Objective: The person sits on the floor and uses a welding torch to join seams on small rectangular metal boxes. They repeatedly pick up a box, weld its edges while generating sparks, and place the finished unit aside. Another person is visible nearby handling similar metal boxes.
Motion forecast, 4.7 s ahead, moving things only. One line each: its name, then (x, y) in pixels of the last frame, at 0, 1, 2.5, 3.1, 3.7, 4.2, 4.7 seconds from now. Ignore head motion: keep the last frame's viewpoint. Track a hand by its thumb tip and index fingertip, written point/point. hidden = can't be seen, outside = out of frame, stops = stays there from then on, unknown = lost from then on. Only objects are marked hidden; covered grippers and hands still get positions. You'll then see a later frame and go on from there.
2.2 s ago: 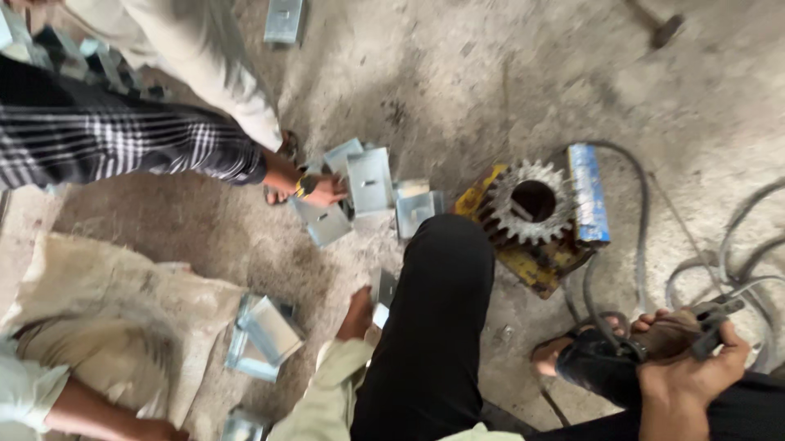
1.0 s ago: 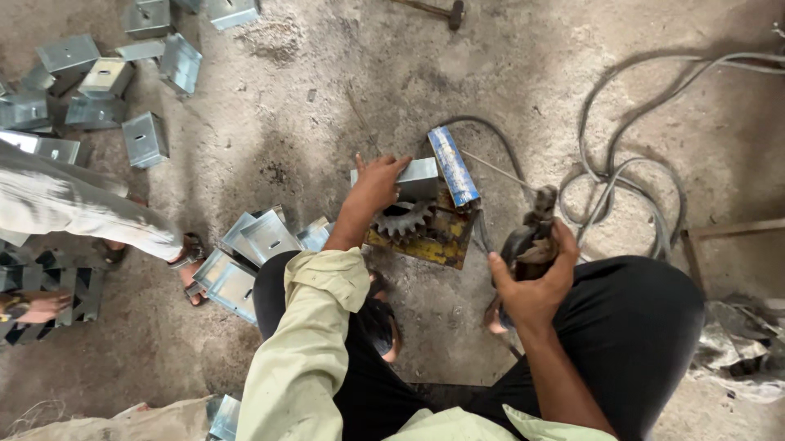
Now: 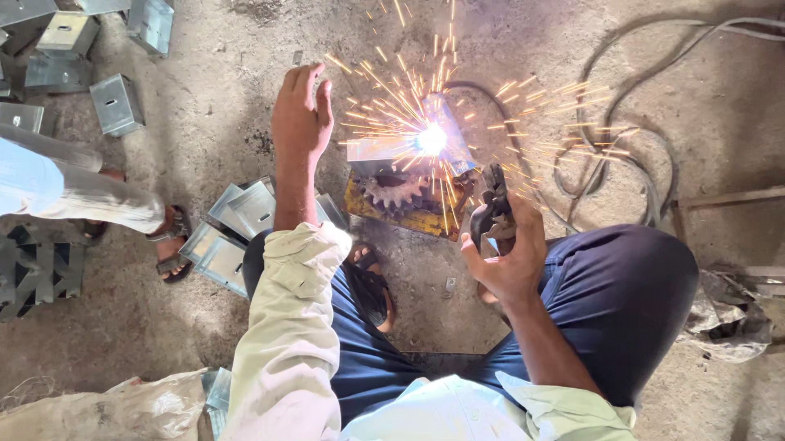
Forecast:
welding electrode holder with rod: (493, 211) (493, 205) (517, 212) (498, 209) (496, 205) (492, 205) (497, 199)
small rectangular metal box: (388, 156) (388, 156) (403, 139) (385, 138) stops
left hand: (326, 81)/(320, 66) (325, 82)/(321, 65) (405, 158)/(388, 139) (381, 136)/(383, 137) (388, 138)/(389, 147) (390, 135)/(389, 147) (392, 135)/(396, 153)
right hand: (470, 234)/(510, 195) (470, 236)/(510, 192) (484, 228)/(539, 191) (474, 234)/(521, 192) (468, 231)/(513, 189) stops

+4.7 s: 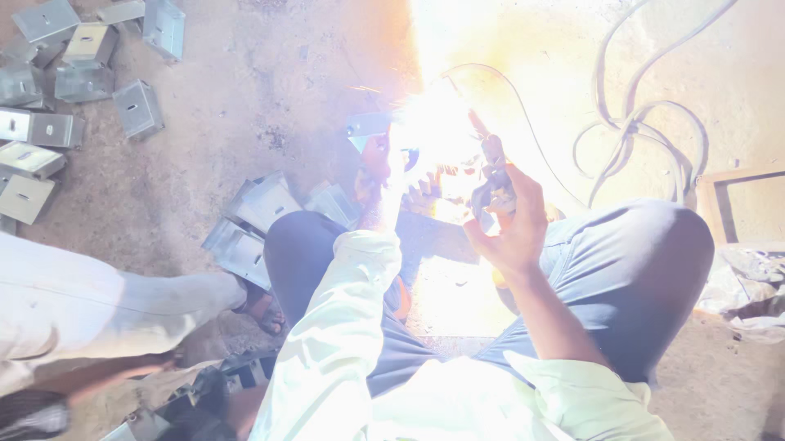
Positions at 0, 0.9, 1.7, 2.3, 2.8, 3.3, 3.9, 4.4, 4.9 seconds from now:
welding electrode holder with rod: (493, 181) (505, 179) (505, 184) (489, 181) (498, 183) (494, 182) (510, 186) (514, 190) (495, 194)
small rectangular metal box: (388, 130) (384, 131) (395, 153) (401, 152) (401, 152) (401, 152) (401, 152) (409, 149) (390, 139)
left hand: (393, 127)/(398, 145) (383, 128)/(389, 136) (403, 140)/(405, 134) (352, 111)/(351, 95) (341, 106)/(339, 95) (340, 107)/(339, 94) (334, 97)/(327, 77) (420, 164)/(404, 134) (389, 137)/(382, 140)
right hand: (470, 214)/(507, 165) (475, 203)/(525, 159) (477, 207)/(526, 162) (470, 209)/(510, 163) (473, 210)/(517, 167) (469, 211)/(510, 167) (481, 208)/(526, 168) (483, 210)/(534, 170) (473, 220)/(518, 178)

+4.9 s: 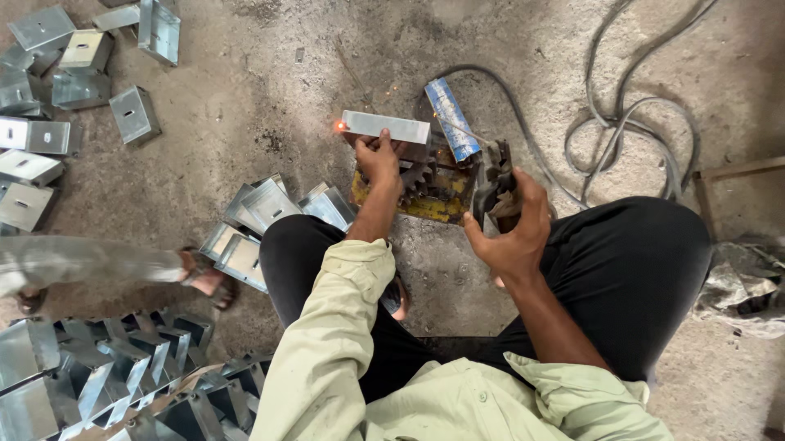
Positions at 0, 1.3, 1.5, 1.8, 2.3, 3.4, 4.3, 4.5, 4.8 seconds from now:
welding electrode holder with rod: (493, 186) (491, 196) (504, 209) (509, 185) (521, 185) (482, 183) (492, 182) (496, 188) (511, 195)
small rectangular metal box: (386, 132) (387, 132) (385, 131) (382, 130) (216, 91) hidden hidden hidden hidden
small rectangular metal box: (244, 261) (244, 261) (244, 261) (244, 261) (244, 261) (252, 279) (303, 296) (291, 284) (187, 218)
left hand: (384, 130)/(377, 134) (314, 108)/(300, 113) (310, 112)/(300, 117) (356, 134)/(366, 134) (232, 105)/(215, 95) (296, 298)/(286, 296) (326, 307)/(316, 303) (304, 296)/(278, 306) (217, 236)/(170, 232)
right hand: (471, 213)/(516, 170) (467, 221)/(497, 178) (474, 217)/(506, 178) (480, 209)/(529, 167) (491, 210)/(534, 172) (464, 211)/(490, 172) (464, 203)/(511, 164) (469, 208)/(516, 168) (481, 216)/(534, 173)

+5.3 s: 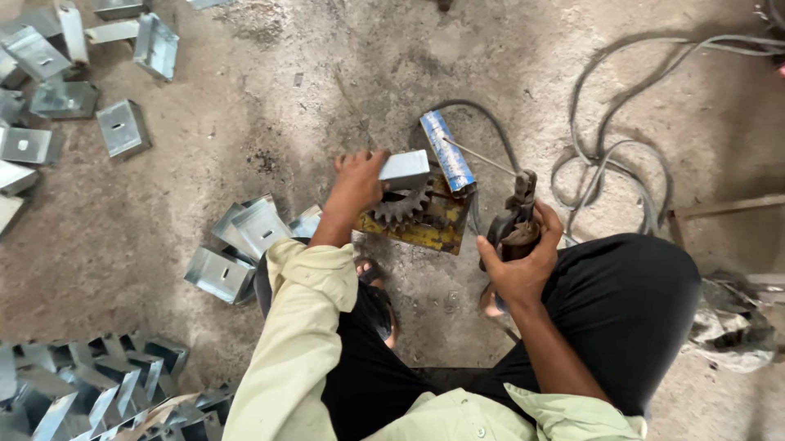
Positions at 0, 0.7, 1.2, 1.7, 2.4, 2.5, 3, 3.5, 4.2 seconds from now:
welding electrode holder with rod: (518, 220) (490, 220) (487, 216) (482, 214) (483, 214) (483, 213) (508, 212) (511, 221) (492, 225)
small rectangular metal box: (392, 172) (388, 172) (388, 172) (388, 172) (388, 172) (388, 172) (388, 172) (382, 138) (390, 155)
left hand: (387, 186)/(387, 155) (362, 123)/(349, 104) (309, 108)/(302, 93) (311, 113)/(304, 99) (314, 115)/(304, 99) (314, 115)/(305, 98) (346, 114)/(332, 97) (394, 153)/(377, 148) (388, 153)/(375, 163)
right hand: (481, 237)/(540, 203) (463, 241)/(504, 199) (461, 236)/(505, 199) (459, 237)/(498, 197) (460, 237)/(497, 199) (457, 236)/(496, 195) (473, 230)/(526, 192) (477, 233)/(532, 200) (471, 245)/(512, 208)

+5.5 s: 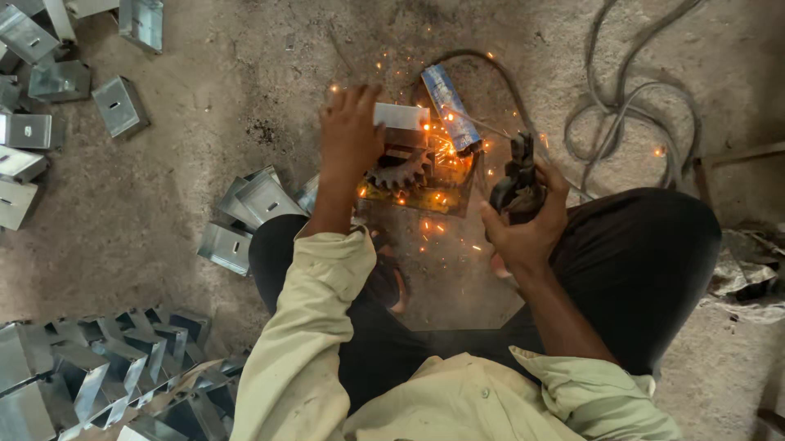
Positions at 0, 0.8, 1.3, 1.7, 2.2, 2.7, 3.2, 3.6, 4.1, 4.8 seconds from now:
welding electrode holder with rod: (519, 184) (520, 187) (518, 187) (507, 192) (492, 188) (495, 188) (492, 186) (499, 183) (502, 184) (517, 186)
small rectangular metal box: (388, 125) (366, 163) (383, 132) (386, 142) (390, 145) (390, 145) (390, 145) (390, 145) (390, 128) (391, 109)
left hand: (377, 126)/(375, 90) (396, 188)/(392, 175) (378, 138)/(390, 118) (388, 134)/(399, 121) (349, 86)/(357, 66) (298, 84)/(298, 65) (301, 85)/(304, 67) (303, 83)/(308, 66) (298, 78)/(299, 59) (397, 125)/(380, 113)
right hand: (485, 204)/(539, 163) (488, 205)/(543, 166) (485, 205)/(542, 166) (475, 210)/(529, 172) (469, 212)/(514, 172) (474, 209)/(520, 173) (470, 210)/(515, 170) (471, 210)/(511, 167) (472, 204)/(514, 166) (484, 201)/(538, 164)

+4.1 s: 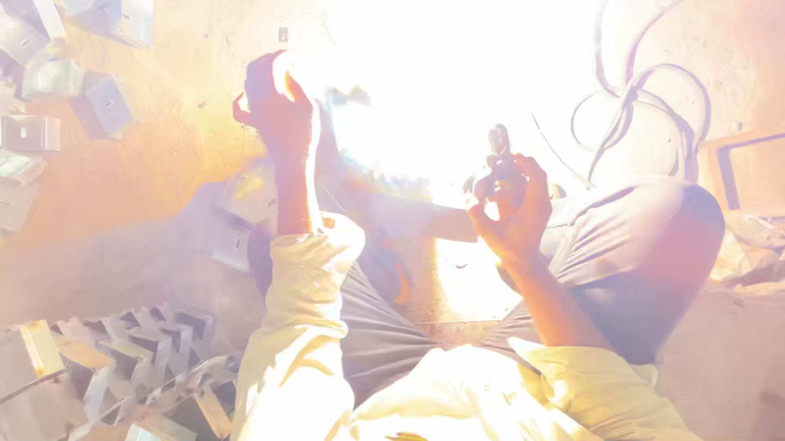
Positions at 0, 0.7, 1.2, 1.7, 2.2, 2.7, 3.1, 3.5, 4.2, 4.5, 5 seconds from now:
welding electrode holder with rod: (498, 174) (514, 176) (495, 176) (494, 173) (497, 175) (499, 177) (519, 169) (519, 173) (543, 166) (541, 158) (548, 174)
small rectangular metal box: (384, 120) (384, 100) (385, 121) (382, 116) (382, 116) (382, 116) (380, 119) (380, 117) (384, 117) (372, 119) (391, 117)
left hand: (287, 70)/(287, 51) (392, 117)/(374, 105) (381, 118)/(383, 126) (324, 92)/(332, 112) (262, 88)/(279, 111) (272, 87)/(290, 109) (347, 123)/(362, 134) (377, 112)/(385, 120) (374, 105)/(376, 108) (379, 112)/(381, 114) (400, 114)/(403, 121)
right hand: (468, 195)/(510, 155) (480, 191)/(534, 152) (472, 199)/(517, 159) (469, 195)/(507, 153) (471, 197)/(511, 155) (478, 202)/(518, 160) (486, 187)/(540, 147) (484, 190)/(536, 150) (505, 182)/(565, 146) (508, 173)/(564, 137) (544, 173)/(585, 143)

